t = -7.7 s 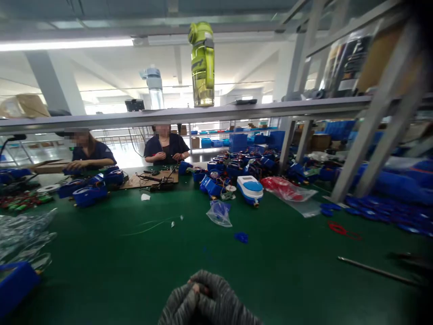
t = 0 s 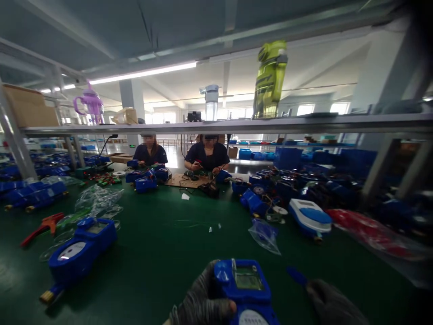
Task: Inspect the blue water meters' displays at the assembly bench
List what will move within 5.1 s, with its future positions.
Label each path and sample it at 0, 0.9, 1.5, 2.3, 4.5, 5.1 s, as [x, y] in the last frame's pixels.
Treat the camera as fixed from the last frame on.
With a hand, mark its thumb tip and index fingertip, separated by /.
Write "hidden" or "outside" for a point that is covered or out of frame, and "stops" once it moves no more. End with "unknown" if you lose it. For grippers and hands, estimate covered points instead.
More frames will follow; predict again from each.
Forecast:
blue water meter: [245, 296] [243, 321] outside outside [246, 313] [239, 316]
left hand: [235, 315]/[233, 268] [229, 299]/[222, 267] [234, 299]/[227, 266] [242, 304]/[233, 267] [235, 311]/[226, 263] [226, 294]/[217, 262]
right hand: [310, 291]/[308, 288] [326, 300]/[325, 301] [279, 319]/[276, 320] outside unknown

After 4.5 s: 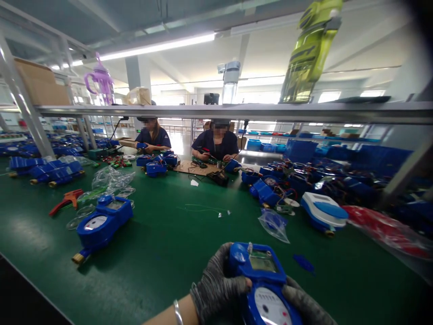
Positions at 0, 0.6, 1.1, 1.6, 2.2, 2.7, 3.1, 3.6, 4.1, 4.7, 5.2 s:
blue water meter: [262, 289] [252, 290] [245, 282] [245, 280] [250, 288] [249, 288] [251, 282] [249, 284] [234, 275] [235, 277] [238, 277]
left hand: [253, 286]/[241, 244] [241, 271]/[231, 243] [238, 270]/[223, 241] [241, 254]/[235, 244] [235, 258]/[232, 242] [235, 259]/[234, 242] [234, 260]/[230, 242] [241, 260]/[236, 239] [229, 248]/[224, 233] [229, 251]/[221, 232] [235, 251]/[228, 234]

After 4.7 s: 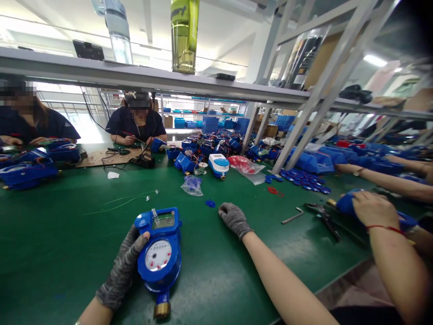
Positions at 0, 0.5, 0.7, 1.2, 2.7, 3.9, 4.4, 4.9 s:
blue water meter: [160, 248] [161, 247] [161, 246] [162, 248] hidden hidden hidden [181, 257]
right hand: [221, 210]/[220, 211] [188, 216]/[186, 215] [183, 217]/[182, 218] [184, 221]/[183, 221] [320, 192]/[315, 194] [215, 204]/[214, 203] [220, 214]/[219, 212] [220, 212]/[218, 212]

